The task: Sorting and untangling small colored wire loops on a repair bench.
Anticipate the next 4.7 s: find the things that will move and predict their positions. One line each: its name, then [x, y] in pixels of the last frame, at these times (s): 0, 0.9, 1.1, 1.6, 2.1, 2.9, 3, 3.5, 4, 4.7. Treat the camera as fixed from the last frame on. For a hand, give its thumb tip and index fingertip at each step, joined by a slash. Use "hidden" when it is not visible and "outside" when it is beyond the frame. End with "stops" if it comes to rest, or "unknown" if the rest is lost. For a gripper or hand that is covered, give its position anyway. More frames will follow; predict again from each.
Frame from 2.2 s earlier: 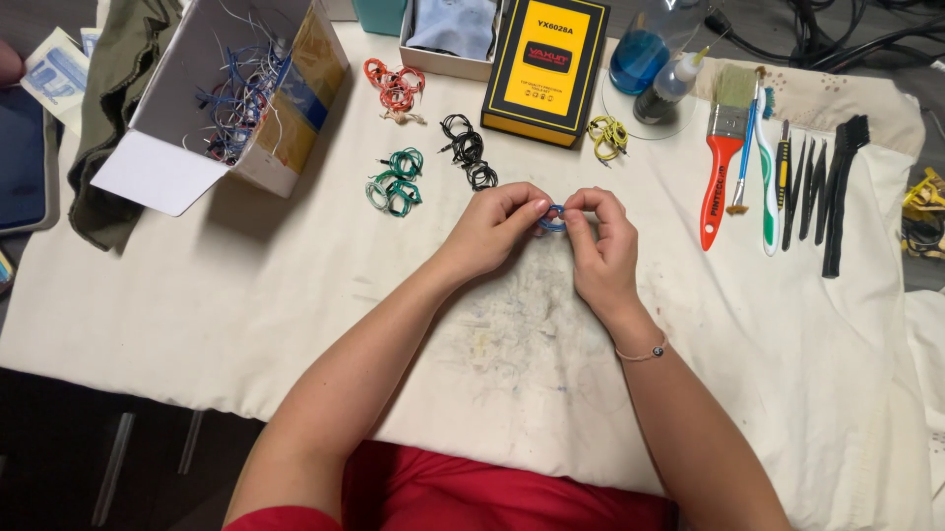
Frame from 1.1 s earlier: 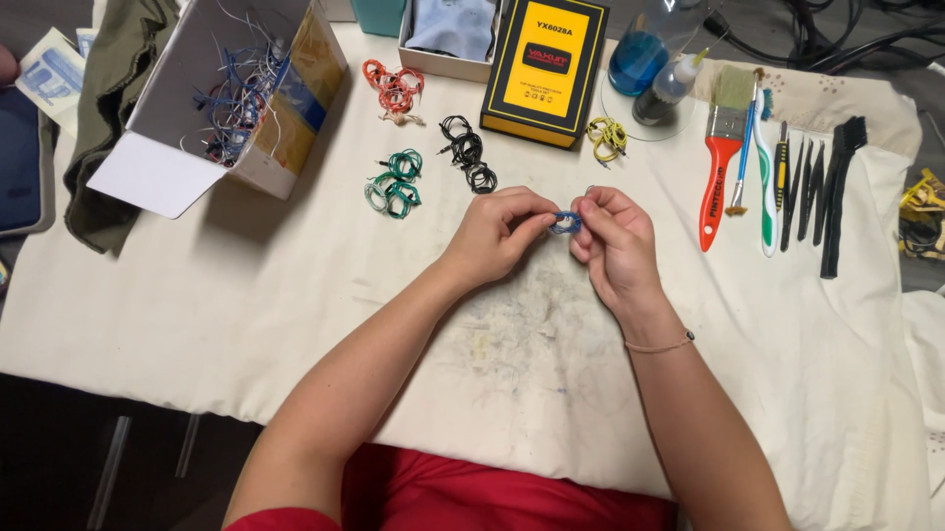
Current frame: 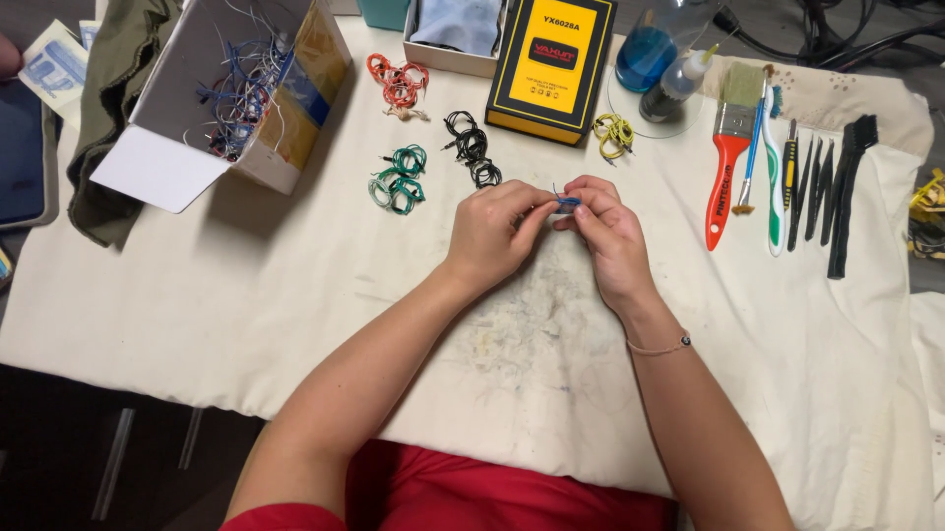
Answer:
thin blue wire: [567, 202] [552, 212] [536, 200] [553, 211] [558, 208] [561, 211] [556, 200] [553, 200] [548, 192] [552, 201]
left hand: [552, 203]/[556, 202] [542, 200]/[540, 215] [525, 186]/[524, 201] [547, 207]/[538, 215] [545, 194]/[557, 203] [548, 216]/[556, 202] [546, 210]/[552, 196] [542, 208]/[546, 198] [538, 197]/[540, 188] [537, 210]/[542, 201]
right hand: [577, 201]/[558, 209] [560, 205]/[571, 209] [572, 203]/[579, 209] [557, 210]/[564, 209] [589, 206]/[581, 215] [596, 195]/[615, 184] [580, 198]/[588, 187] [556, 212]/[559, 199] [566, 208]/[567, 207] [561, 209]/[573, 199]

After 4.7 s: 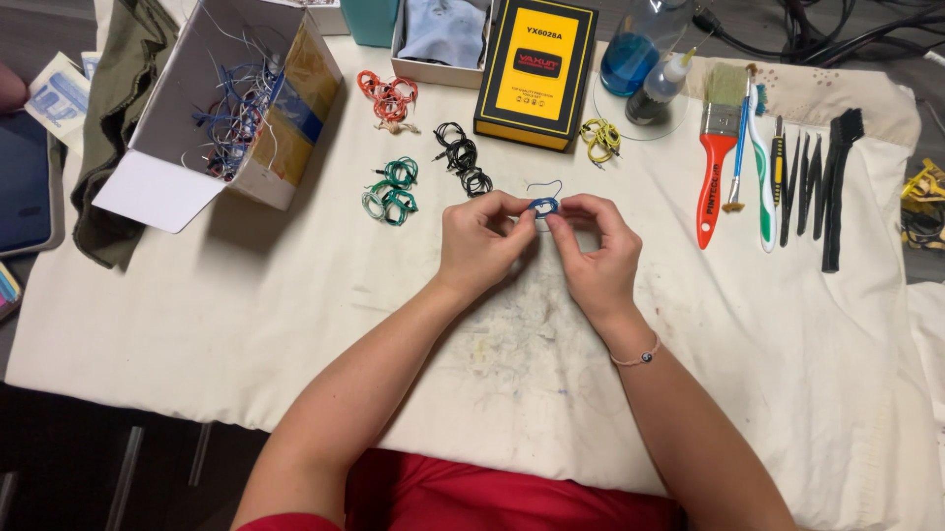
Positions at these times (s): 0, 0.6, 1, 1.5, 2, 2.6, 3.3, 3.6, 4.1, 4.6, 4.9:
thin blue wire: [543, 207] [538, 212] [515, 191] [532, 200] [541, 205] [546, 202] [571, 257] [563, 235] [541, 223] [536, 217] [531, 217]
left hand: [529, 215]/[534, 207] [533, 209]/[530, 207] [510, 182]/[515, 182] [522, 191]/[525, 191] [531, 194]/[536, 188] [403, 143]/[420, 145] [552, 232]/[560, 222] [557, 249]/[560, 226] [542, 230]/[547, 212] [528, 207]/[531, 205] [525, 216]/[516, 221]
right hand: [552, 213]/[564, 203] [544, 221]/[550, 228] [549, 244]/[557, 258] [637, 185]/[624, 213] [642, 183]/[632, 206] [675, 178]/[663, 199] [673, 220]/[668, 232] [675, 227]/[646, 247] [583, 206]/[586, 197] [616, 208]/[559, 195] [541, 228]/[544, 214]

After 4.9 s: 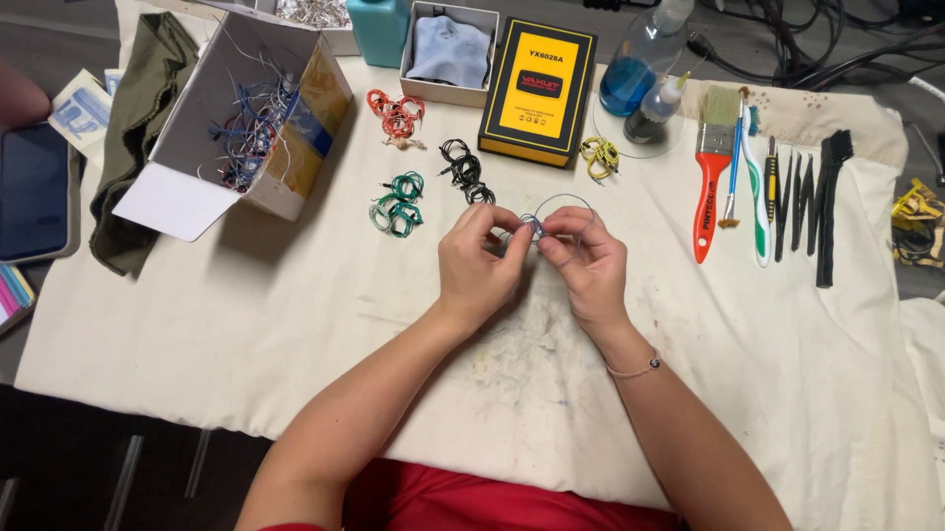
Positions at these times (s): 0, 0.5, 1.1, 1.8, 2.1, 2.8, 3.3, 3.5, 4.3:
thin blue wire: [533, 227] [529, 223] [546, 210] [530, 231] [471, 222] [521, 267] [519, 244] [519, 220] [562, 256]
left hand: [527, 226]/[519, 230] [477, 187]/[478, 197] [461, 181]/[485, 219] [471, 184]/[489, 217] [407, 158]/[431, 192] [498, 199]/[507, 224] [454, 181]/[481, 197] [383, 160]/[419, 171] [499, 242]/[538, 201]
right hand: [543, 238]/[546, 225] [561, 225]/[565, 234] [629, 201]/[618, 210] [549, 227]/[546, 218] [571, 218]/[560, 220] [556, 249]/[547, 225] [620, 226]/[613, 258] [665, 217]/[657, 249] [667, 208]/[624, 208]

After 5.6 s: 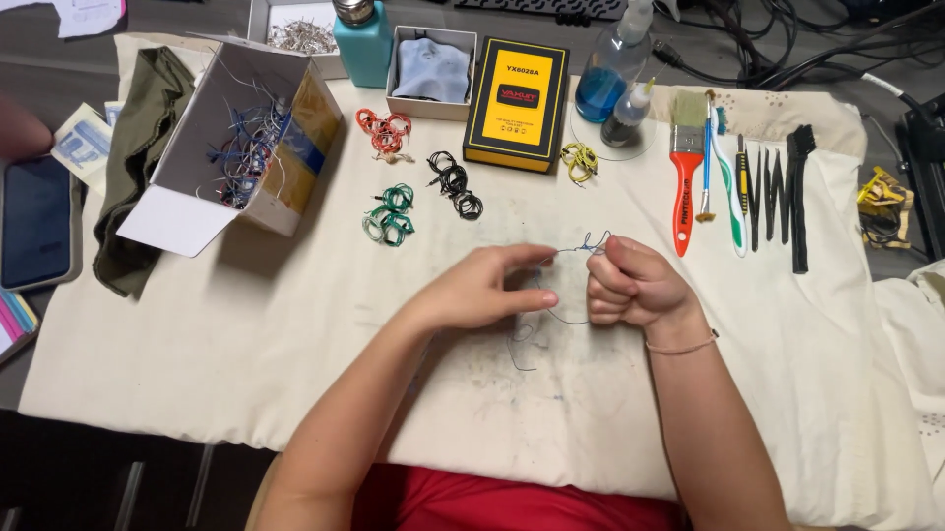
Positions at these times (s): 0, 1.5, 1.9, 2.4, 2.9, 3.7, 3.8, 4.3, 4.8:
thin blue wire: [573, 251] [524, 202] [522, 204] [550, 256] [562, 250] [496, 302] [482, 323] [505, 212] [181, 119]
left hand: [552, 303]/[556, 255] [414, 166]/[430, 177] [344, 164]/[371, 175] [550, 270]/[540, 206] [534, 255]/[555, 267] [474, 200]/[470, 248] [474, 204]/[466, 244] [527, 227]/[546, 232] [42, 84]/[115, 78]
right hand: [610, 237]/[634, 292] [633, 234]/[624, 245] [666, 239]/[663, 255] [609, 194]/[597, 215] [674, 149]/[661, 158] [471, 298]/[458, 253] [466, 286]/[466, 279] [505, 255]/[484, 243] [534, 222]/[487, 215]

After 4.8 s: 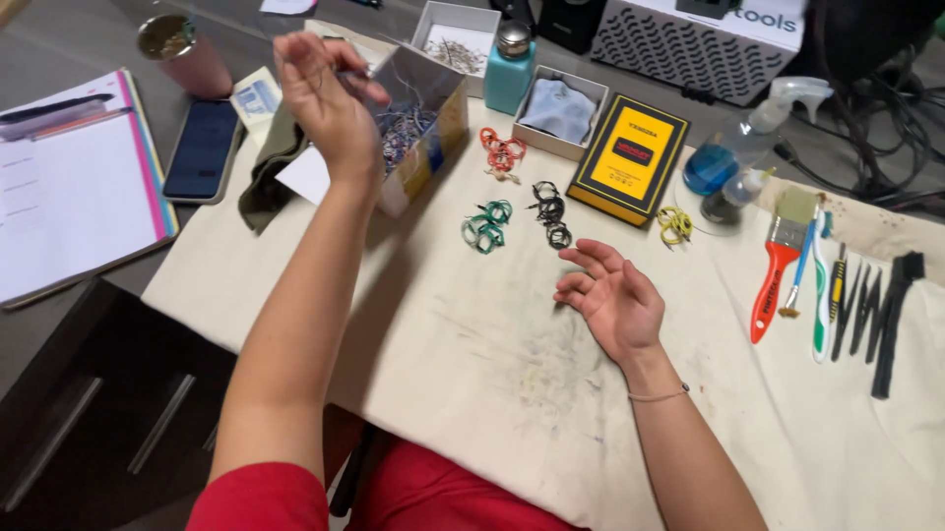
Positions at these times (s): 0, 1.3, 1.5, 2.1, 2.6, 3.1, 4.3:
yellow wire loop with black tips: [673, 226] [673, 226] [673, 226] [673, 226] [673, 226] [672, 231] [627, 272]
left hand: [292, 46]/[333, 52] [409, 108]/[382, 104] [403, 91]/[389, 35] [405, 148]/[397, 150] [394, 139]/[408, 132] [559, 216]/[594, 206] [623, 273]/[625, 258]
right hand: [624, 262]/[579, 244] [584, 285]/[569, 258] [583, 285]/[569, 259] [584, 284]/[569, 260] [615, 284]/[601, 274] [677, 239]/[686, 233] [671, 271]/[678, 257]

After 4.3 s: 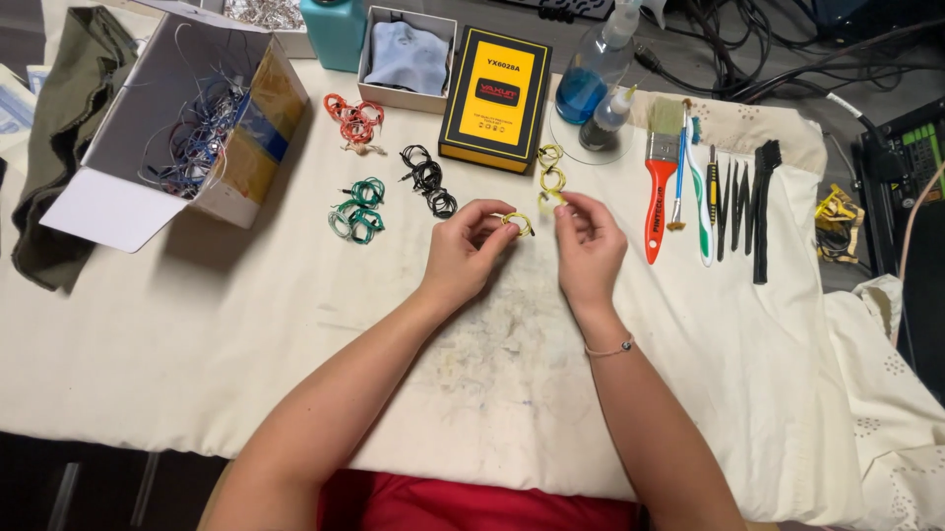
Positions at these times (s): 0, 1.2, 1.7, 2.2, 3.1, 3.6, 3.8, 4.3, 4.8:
left hand: [514, 225]/[512, 208] [508, 221]/[515, 221] [511, 226]/[517, 230] [516, 233]/[525, 230] [502, 212]/[505, 209] [506, 218]/[514, 217] [506, 218]/[517, 216] [515, 228]/[525, 226] [504, 208]/[514, 208]
right hand: [562, 210]/[566, 194] [531, 226]/[533, 208] [550, 216]/[550, 210] [552, 212]/[552, 208] [523, 229]/[532, 213] [533, 226]/[542, 207] [529, 228]/[531, 209] [521, 229]/[527, 223] [543, 215]/[545, 214]

